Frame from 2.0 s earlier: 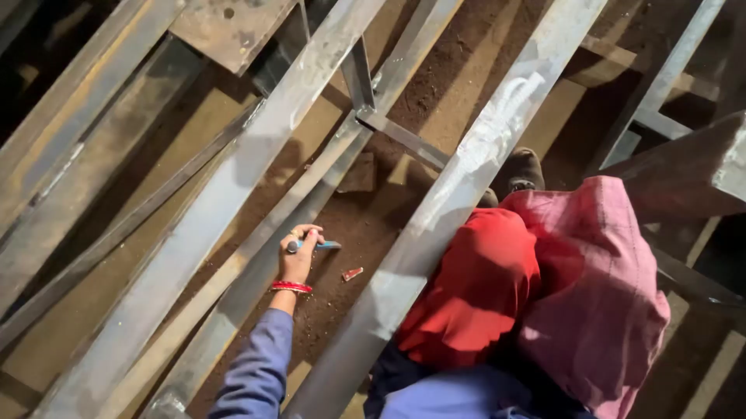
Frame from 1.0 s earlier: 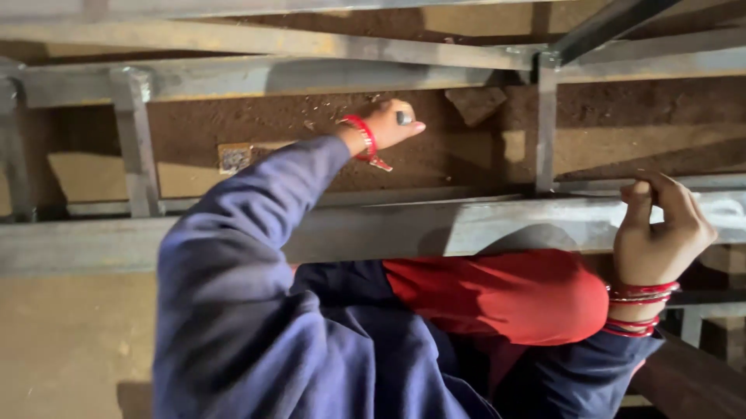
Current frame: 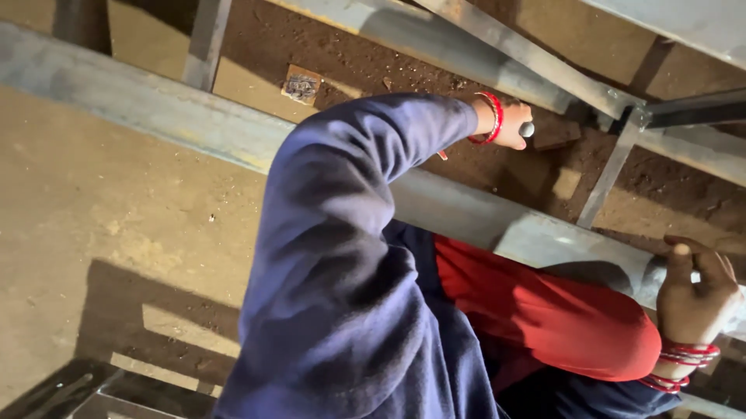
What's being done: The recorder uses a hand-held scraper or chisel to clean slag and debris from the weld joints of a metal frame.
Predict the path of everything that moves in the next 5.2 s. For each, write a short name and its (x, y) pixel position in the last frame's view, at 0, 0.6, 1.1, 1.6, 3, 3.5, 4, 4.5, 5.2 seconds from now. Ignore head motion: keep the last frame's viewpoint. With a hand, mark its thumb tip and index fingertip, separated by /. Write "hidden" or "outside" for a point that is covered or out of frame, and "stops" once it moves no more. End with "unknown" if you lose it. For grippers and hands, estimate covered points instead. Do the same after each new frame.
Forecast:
blue steel chisel: (527, 130) (500, 130) (423, 134) (480, 160) (504, 137) (438, 175) (527, 119) (509, 106) (512, 114)
left hand: (519, 147)/(515, 131) (499, 147)/(496, 130) (443, 142)/(433, 138) (481, 174)/(470, 160) (509, 143)/(502, 135) (437, 176)/(430, 184) (524, 119)/(518, 141) (498, 111)/(494, 131) (499, 119)/(495, 142)
right hand: (679, 251)/(671, 244) (664, 235)/(661, 229) (627, 215)/(628, 209) (614, 217)/(627, 206) (619, 224)/(625, 214) (589, 245)/(593, 227) (598, 248)/(604, 226) (593, 252)/(597, 226) (588, 254)/(587, 227)

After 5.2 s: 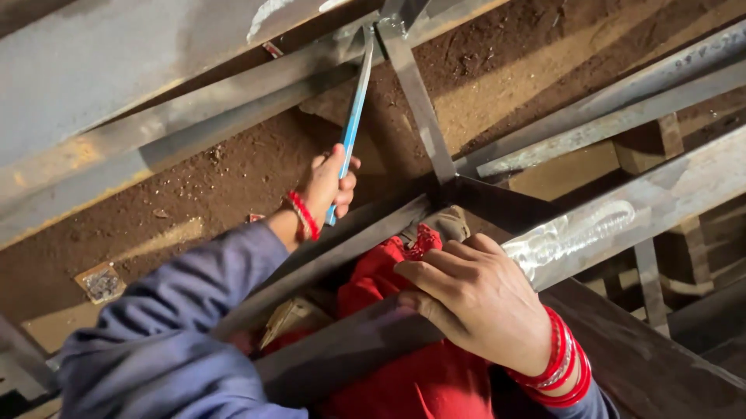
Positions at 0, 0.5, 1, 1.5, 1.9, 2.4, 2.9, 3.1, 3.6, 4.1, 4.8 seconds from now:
blue steel chisel: (352, 126) (359, 133) (356, 130) (347, 90) (334, 79) (361, 73) (375, 107) (379, 94) (385, 95) (385, 86) (397, 85)
left hand: (340, 139)/(353, 161) (351, 144)/(359, 163) (356, 153)/(350, 160) (323, 101)/(342, 81) (357, 71)/(358, 69) (375, 89)/(377, 80) (386, 112)/(388, 109) (389, 115)/(393, 110) (392, 116)/(396, 112) (390, 107)/(397, 103) (419, 106)/(409, 97)

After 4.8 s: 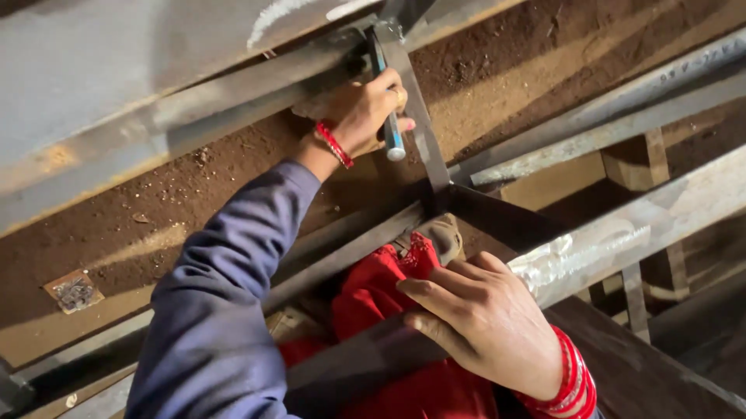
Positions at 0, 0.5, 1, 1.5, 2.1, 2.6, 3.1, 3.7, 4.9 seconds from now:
blue steel chisel: (385, 93) (375, 87) (358, 109) (366, 100) (354, 89) (356, 88) (357, 102) (349, 91) (372, 113)
left hand: (408, 115)/(398, 106) (395, 98)/(386, 99) (384, 132)/(372, 130) (398, 115)/(378, 116) (382, 89)/(369, 95) (381, 112)/(367, 111) (383, 120)/(373, 116) (374, 109)/(357, 108) (396, 124)/(384, 129)

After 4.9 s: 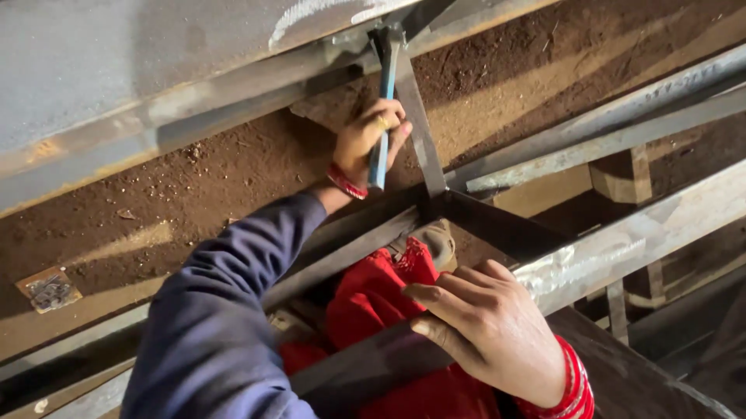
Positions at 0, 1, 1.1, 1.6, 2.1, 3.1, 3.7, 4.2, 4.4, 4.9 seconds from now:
blue steel chisel: (384, 113) (387, 105) (386, 123) (374, 122) (374, 119) (356, 108) (364, 119) (351, 141) (343, 149) (362, 118)
left hand: (407, 126)/(395, 130) (412, 120)/(401, 125) (409, 126)/(398, 132) (398, 114)/(386, 120) (398, 109)/(386, 116) (380, 115)/(372, 118) (390, 127)/(377, 113) (345, 131)/(352, 120) (343, 137)/(343, 153) (368, 106)/(364, 124)

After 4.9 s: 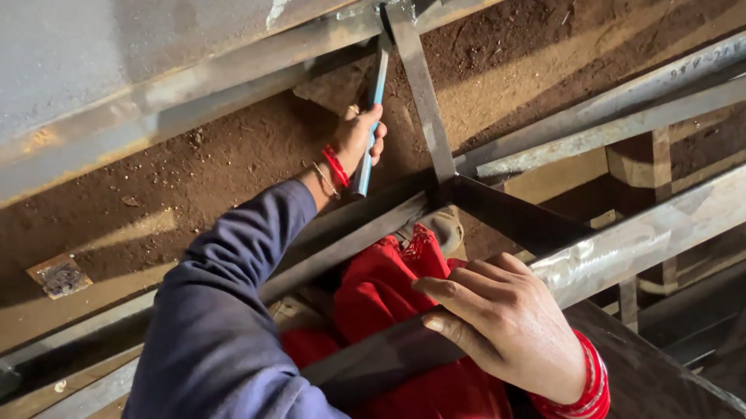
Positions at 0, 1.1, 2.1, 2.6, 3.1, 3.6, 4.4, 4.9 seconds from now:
blue steel chisel: (372, 116) (394, 108) (394, 106) (382, 110) (376, 118) (388, 113) (370, 120) (354, 105)
left hand: (378, 104)/(374, 122) (394, 116)/(387, 96) (398, 109)/(392, 87) (383, 106)/(384, 102) (381, 108)/(381, 116) (390, 107)/(390, 115) (373, 124)/(368, 137) (355, 121)/(353, 122)

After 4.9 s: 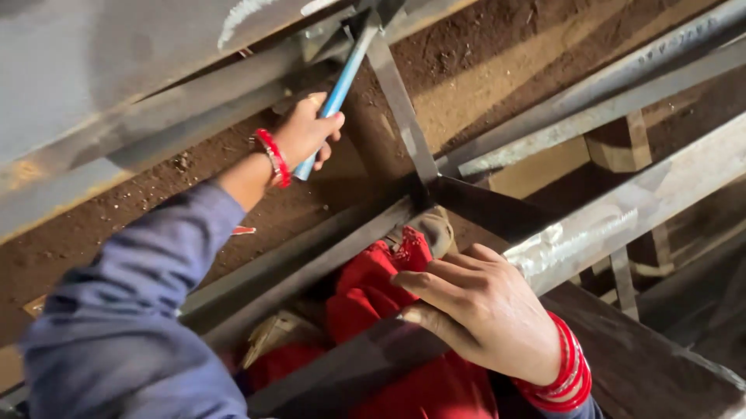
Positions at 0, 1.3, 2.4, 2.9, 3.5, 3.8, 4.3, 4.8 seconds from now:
blue steel chisel: (335, 102) (328, 59) (297, 78) (312, 79) (344, 96) (356, 160) (551, 305) outside
left hand: (337, 118)/(336, 119) (313, 76)/(313, 74) (289, 98)/(282, 91) (293, 84)/(295, 80) (336, 99)/(329, 105) (342, 173)/(338, 153) outside/(413, 361) outside
right hand: (407, 317)/(400, 282) (403, 307)/(394, 273) (409, 313)/(399, 280) (415, 309)/(404, 276) (412, 277)/(416, 255) (429, 272)/(438, 251) (587, 360)/(574, 332) (613, 323)/(581, 309)

